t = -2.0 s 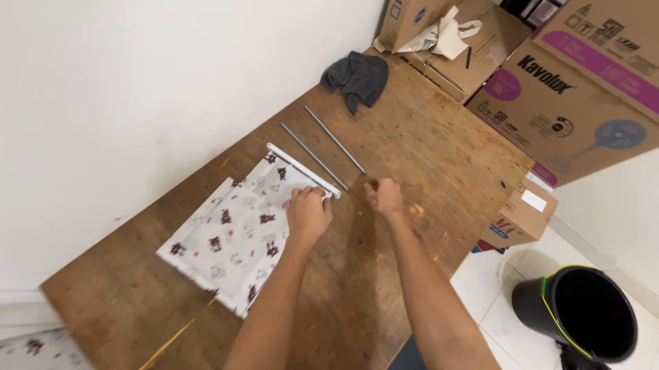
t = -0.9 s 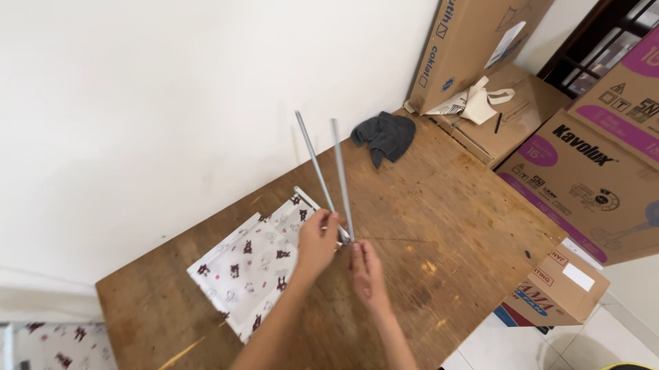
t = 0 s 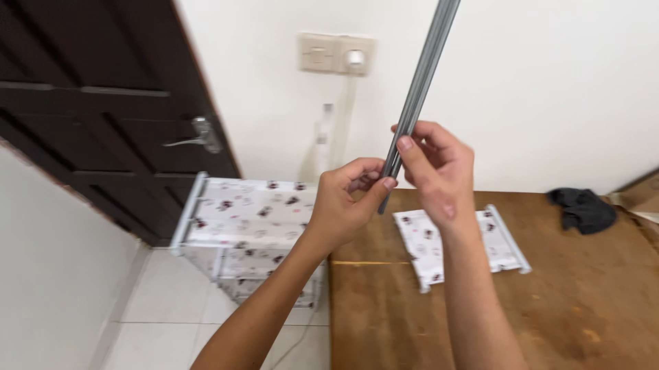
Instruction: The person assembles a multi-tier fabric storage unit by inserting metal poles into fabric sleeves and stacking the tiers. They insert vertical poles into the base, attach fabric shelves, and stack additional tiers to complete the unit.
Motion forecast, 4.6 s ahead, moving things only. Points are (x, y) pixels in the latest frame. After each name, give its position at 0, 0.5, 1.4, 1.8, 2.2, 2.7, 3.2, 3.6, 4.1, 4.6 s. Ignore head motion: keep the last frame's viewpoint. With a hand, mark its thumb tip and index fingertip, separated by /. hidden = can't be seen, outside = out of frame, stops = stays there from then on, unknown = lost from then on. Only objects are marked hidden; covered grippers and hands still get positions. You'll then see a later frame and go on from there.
gray metal pole: (414, 98) (32, 158) (138, 200) (143, 208) (147, 211) (142, 218) stops
gray metal pole: (424, 87) (194, 147) (189, 160) (180, 154) (178, 155) (190, 141) (196, 135) (188, 135) (184, 131) (180, 139)
left hand: (391, 181)/(393, 171) (137, 190)/(135, 186) (173, 240)/(171, 236) (173, 241)/(171, 238) (178, 243)/(173, 240) (178, 207)/(180, 191) (195, 209)/(195, 190) (194, 210)/(195, 190) (195, 207)/(194, 188) (78, 93)/(88, 82)
right hand: (405, 140)/(400, 133) (187, 166)/(188, 165) (186, 175)/(192, 179) (176, 171)/(183, 175) (174, 170)/(181, 174) (188, 154)/(194, 157) (195, 146)/(199, 148) (189, 148)/(195, 153) (182, 149)/(194, 153) (198, 97)/(212, 82)

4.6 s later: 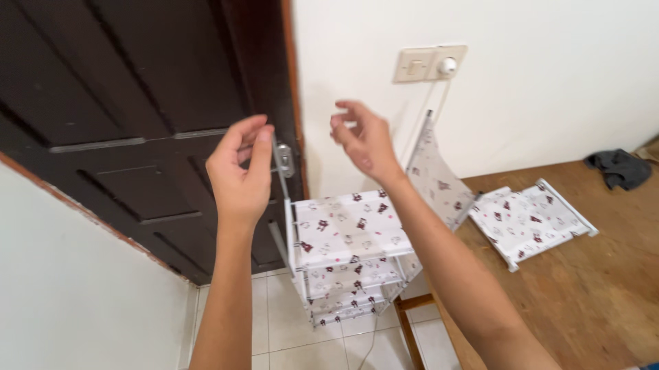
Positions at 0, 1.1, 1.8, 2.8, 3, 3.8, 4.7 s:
bear-print fabric panel: (510, 223) (482, 223) (476, 224) (552, 141) (565, 129) (338, 185) (141, 81)
left hand: (266, 133)/(264, 122) (484, 240)/(462, 234) (464, 243)/(446, 243) (512, 159)/(503, 151) (523, 156)/(513, 138) (329, 231)/(317, 212) (77, 92)/(79, 91)
right hand: (333, 120)/(336, 105) (533, 239)/(538, 230) (530, 223)/(526, 223) (623, 124)/(623, 120) (653, 91)/(651, 91) (406, 156)/(415, 117) (214, 57)/(217, 66)

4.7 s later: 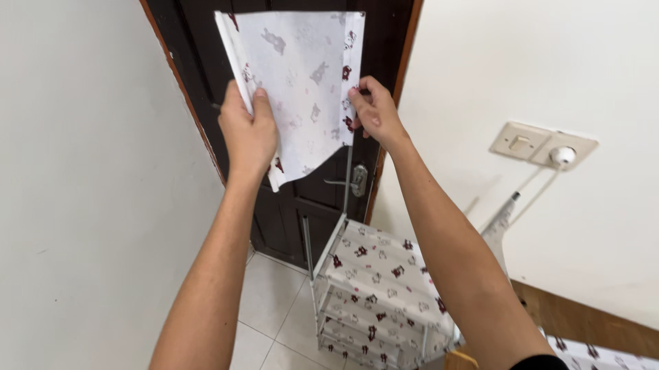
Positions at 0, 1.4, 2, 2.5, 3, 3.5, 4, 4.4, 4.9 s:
bear-print fabric panel: (297, 90) (305, 119) (306, 123) (310, 124) (309, 124) (320, 124) (322, 124) (330, 133) (323, 155)
left hand: (258, 89)/(260, 88) (280, 133)/(284, 127) (283, 139)/(287, 134) (289, 139)/(293, 135) (289, 135)/(293, 131) (306, 141)/(306, 139) (307, 143)/(305, 139) (327, 201)/(306, 206) (315, 213)/(300, 223)
right hand: (351, 90)/(351, 96) (355, 157)/(360, 141) (311, 226)/(309, 222) (308, 227)/(307, 224) (307, 229)/(305, 226) (307, 226)/(306, 222) (308, 225)/(307, 221) (314, 232)/(314, 224) (356, 138)/(353, 130)

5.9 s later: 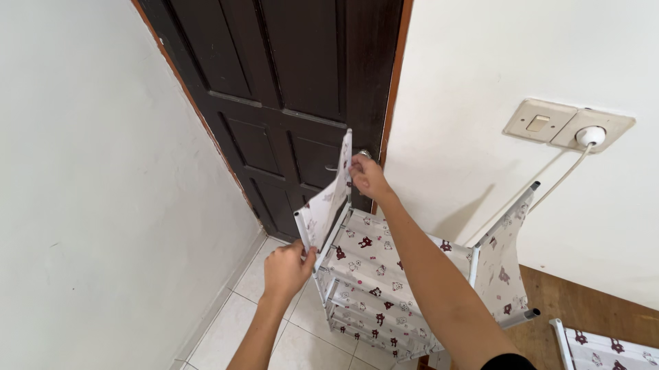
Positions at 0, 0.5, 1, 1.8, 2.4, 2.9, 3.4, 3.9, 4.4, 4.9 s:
bear-print shelf tier with white end bars: (613, 354) (613, 354) (613, 354) (613, 354) (613, 354) outside (599, 357) (637, 358) outside outside
left hand: (313, 249)/(304, 256) (312, 253)/(303, 260) (314, 253)/(304, 260) outside/(357, 365) outside outside/(532, 366) (550, 331)/(536, 336) (602, 309)/(598, 317) (607, 364)/outside outside
right hand: (351, 168)/(349, 164) (349, 171)/(346, 166) (350, 166)/(348, 160) (392, 321)/(384, 313) outside outside outside outside outside outside

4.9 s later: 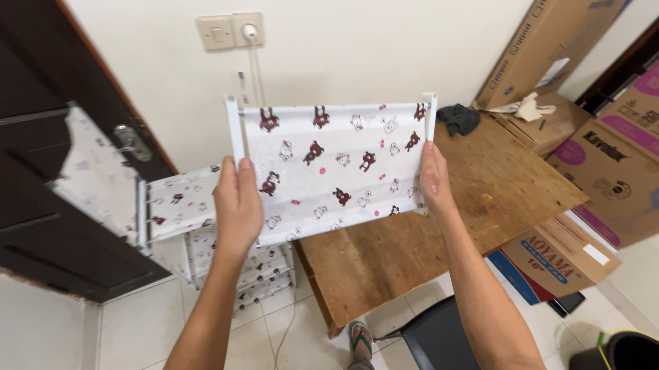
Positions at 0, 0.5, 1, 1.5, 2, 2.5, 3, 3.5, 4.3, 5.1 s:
gray metal pole: (79, 213) (79, 213) (79, 213) (79, 213) (79, 213) (79, 213) (79, 213) (79, 213) (79, 213) (83, 200)
bear-print fabric panel: (100, 177) (100, 177) (100, 177) (100, 177) (100, 177) (100, 177) (100, 177) (124, 177) (115, 178) (17, 143)
bear-print shelf tier with white end bars: (335, 170) (156, 86) (85, 57) (101, 65) (139, 80) (154, 78) (162, 82) (146, 98) (149, 105) (109, 92)
left hand: (243, 166)/(253, 177) outside outside outside (25, 76)/(29, 48) (53, 81)/(48, 58) (5, 98)/(14, 90) (66, 106)/(80, 103) (69, 106)/(84, 105) (11, 179)/(2, 163)
right hand: (429, 143)/(413, 143) (297, 100)/(289, 107) (195, 74)/(221, 33) (90, 117)/(66, 45) (10, 59)/(36, 39) (12, 20)/(31, 14) (41, 63)/(48, 56) (40, 82)/(44, 77) (43, 92)/(51, 90) (22, 98)/(1, 89)

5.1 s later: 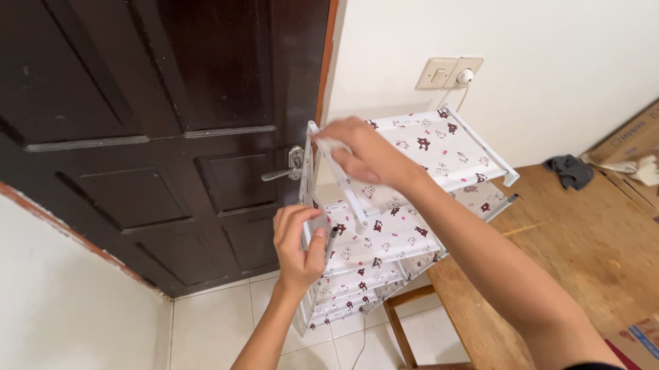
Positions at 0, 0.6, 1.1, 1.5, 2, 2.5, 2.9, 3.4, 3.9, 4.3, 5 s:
gray metal pole: (331, 247) (319, 235) (323, 239) (325, 238) (321, 236) hidden hidden hidden hidden hidden hidden
bear-print fabric panel: (311, 190) (341, 205) (332, 215) stops
bear-print shelf tier with white end bars: (417, 156) (423, 159) (420, 166) (420, 166) (418, 170) (419, 167) (412, 162) (413, 160) (410, 158) (408, 157) (420, 152)
left hand: (320, 231)/(317, 214) (330, 224)/(323, 218) (337, 229)/(331, 221) (338, 231)/(331, 223) (343, 227)/(332, 222) (316, 212)/(314, 198) (284, 162)/(295, 118) (283, 149)/(303, 114) (286, 151)/(302, 114) (291, 156)/(301, 112) (344, 137)/(329, 82)
right hand: (342, 152)/(317, 139) (355, 216)/(341, 212) (347, 219)/(334, 212) (346, 221)/(332, 211) (344, 225)/(329, 216) (329, 179)/(326, 157) (329, 186)/(330, 156) (332, 190)/(331, 163) (323, 180)/(329, 166) (300, 168)/(315, 141) (384, 163)/(395, 127)

